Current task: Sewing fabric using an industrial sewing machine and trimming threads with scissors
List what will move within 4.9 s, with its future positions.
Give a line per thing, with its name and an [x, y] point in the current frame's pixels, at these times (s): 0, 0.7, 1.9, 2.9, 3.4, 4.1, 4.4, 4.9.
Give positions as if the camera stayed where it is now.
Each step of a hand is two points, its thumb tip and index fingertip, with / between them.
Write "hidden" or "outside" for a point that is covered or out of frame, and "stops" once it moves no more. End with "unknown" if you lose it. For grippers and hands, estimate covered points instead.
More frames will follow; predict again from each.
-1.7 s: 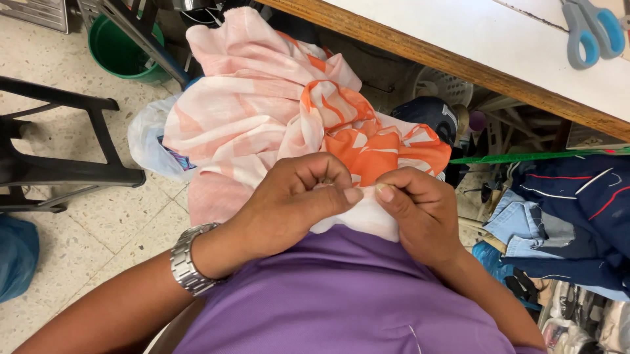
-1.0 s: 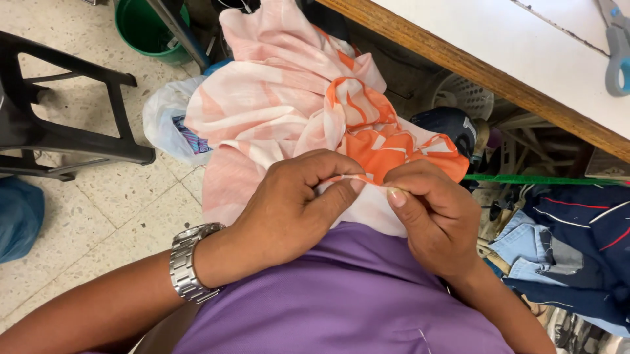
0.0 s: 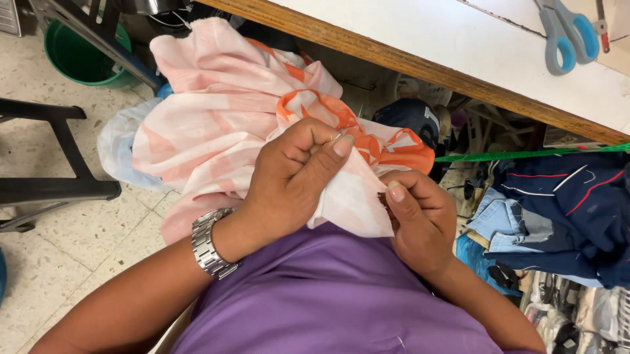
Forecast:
orange and white patterned fabric: [276, 128] [271, 115] [238, 137] [240, 140] [238, 139] [238, 139] [240, 136] [223, 145]
blue and gray scissors: [561, 22] [555, 17] [407, 214] [395, 217] [393, 214] [399, 210] [448, 190] [556, 30]
left hand: [345, 142]/[339, 160] [340, 135]/[336, 153] [335, 133]/[331, 154] [341, 136]/[336, 157] [341, 135]/[335, 157] [336, 135]/[332, 159] [321, 138]/[323, 152] [338, 261]/[337, 179]
right hand: [392, 187]/[379, 195] [586, 57]/[585, 38] [394, 270]/[401, 191] [380, 261]/[390, 188] [380, 256]/[389, 189] [385, 251]/[397, 196] [422, 212]/[449, 147] [528, 73]/[592, 18]

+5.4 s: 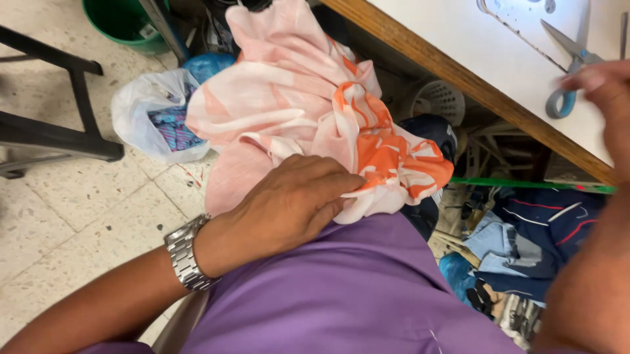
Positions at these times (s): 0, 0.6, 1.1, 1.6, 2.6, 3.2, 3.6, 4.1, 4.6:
orange and white patterned fabric: [310, 123] [310, 133] [301, 114] outside outside outside outside outside outside
blue and gray scissors: [579, 61] [579, 61] [579, 61] [579, 61] outside outside stops
left hand: [342, 205]/[365, 186] [340, 206]/[352, 194] [366, 197]/[374, 185] [399, 26]/[434, 12] outside outside outside outside outside

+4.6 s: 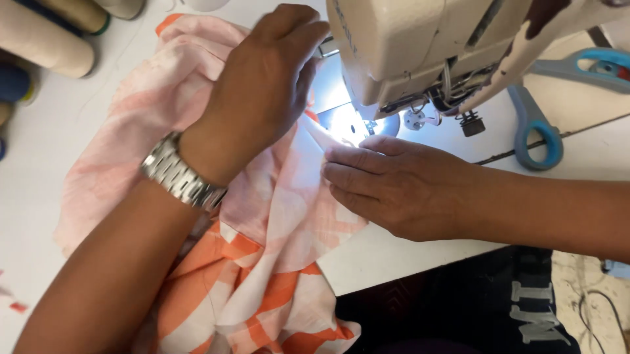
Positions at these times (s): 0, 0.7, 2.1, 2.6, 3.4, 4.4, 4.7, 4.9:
orange and white patterned fabric: [236, 197] [196, 216] [196, 166] [205, 165] [204, 163] [210, 169] [212, 164] [209, 162]
left hand: [303, 59]/[323, 34] [65, 321]/outside [361, 164]/[350, 118] [377, 152]/[353, 112] [376, 154]/[357, 112] [376, 148]/[349, 116] [374, 146]/[351, 110] [372, 144]/[351, 111]
right hand: [350, 185]/[337, 183] [390, 203]/[401, 204] [385, 214]/[379, 187] [385, 211]/[388, 176] [382, 211]/[391, 175] [382, 205]/[387, 175] stops

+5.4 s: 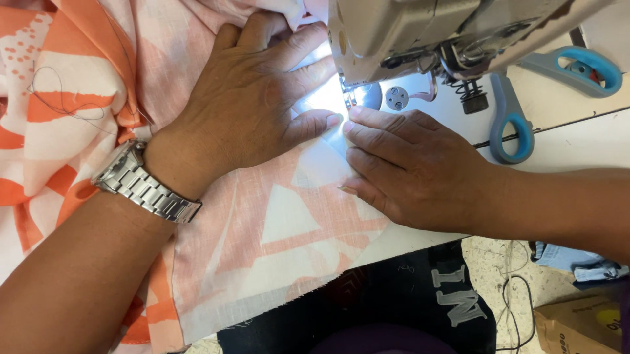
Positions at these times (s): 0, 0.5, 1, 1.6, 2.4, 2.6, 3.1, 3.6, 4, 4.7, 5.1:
orange and white patterned fabric: [148, 123] [174, 196] [173, 214] [175, 216] [186, 213] [188, 220] [183, 226] [191, 227] [194, 227] stops
left hand: [339, 118]/[317, 76] [355, 245]/[342, 218] [282, 247]/[287, 234] [352, 244]/[319, 232] [336, 211]/[323, 235] [336, 217]/[320, 242] [317, 212]/[319, 238] [322, 238]/[327, 241] [321, 232]/[330, 237] stops
right hand: [344, 182]/[348, 151] [361, 151]/[349, 140] [371, 115]/[347, 121] [350, 136]/[339, 135] [355, 131]/[350, 131] [352, 141]/[359, 139] [344, 140]/[340, 135] [348, 130]/[343, 129] [346, 142]/[336, 146] [339, 166]/[339, 160] [341, 148]/[332, 153]

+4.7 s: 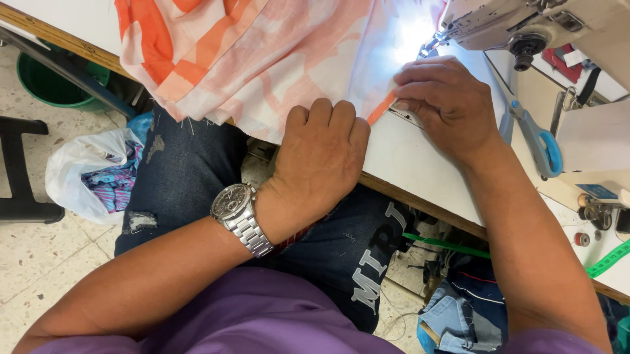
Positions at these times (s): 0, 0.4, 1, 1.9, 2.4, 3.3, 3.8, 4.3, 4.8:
orange and white patterned fabric: [266, 59] [262, 64] [259, 60] outside outside outside outside outside outside
left hand: [350, 133]/[350, 140] [347, 133]/[349, 139] [350, 126]/[346, 134] [355, 141]/[357, 134] [386, 120]/[398, 117] [411, 90]/[438, 69] [407, 96]/[435, 68] [408, 95]/[431, 69] [410, 96]/[429, 68]
right hand: [391, 100]/[396, 95] [394, 96]/[390, 92] [398, 94]/[396, 93] [384, 113]/[381, 108] [407, 126]/[397, 124] [401, 129]/[399, 112] [404, 128]/[400, 108] [405, 130]/[396, 110] [404, 128]/[396, 113]

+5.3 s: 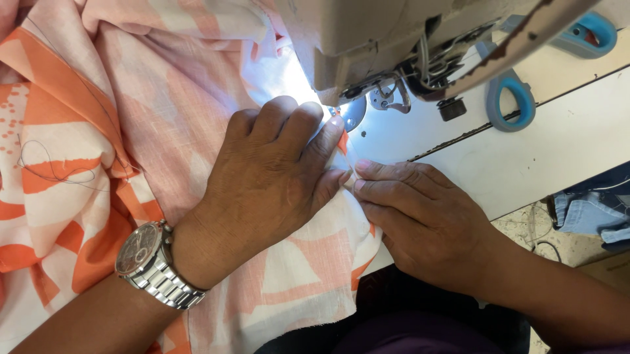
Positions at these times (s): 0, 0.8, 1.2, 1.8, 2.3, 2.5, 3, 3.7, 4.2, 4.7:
orange and white patterned fabric: [153, 162] [149, 168] [147, 171] [150, 170] [139, 166] [133, 165] [140, 149] [139, 144] [142, 141] [145, 154]
left hand: [349, 167]/[340, 118] [349, 169]/[340, 120] [350, 170]/[341, 118] [352, 170]/[342, 116] [323, 142]/[326, 132] [305, 137]/[326, 132] [334, 133]/[322, 152] [331, 137]/[343, 131] [339, 138]/[333, 148] [344, 155]/[351, 132]
right hand: [374, 206]/[351, 197] [378, 203]/[353, 198] [379, 203]/[354, 198] [378, 202]/[353, 196] [376, 210]/[358, 204] [375, 215]/[361, 205] [373, 220]/[365, 211] [381, 214]/[372, 206] [378, 212]/[372, 210] [386, 216]/[373, 207]

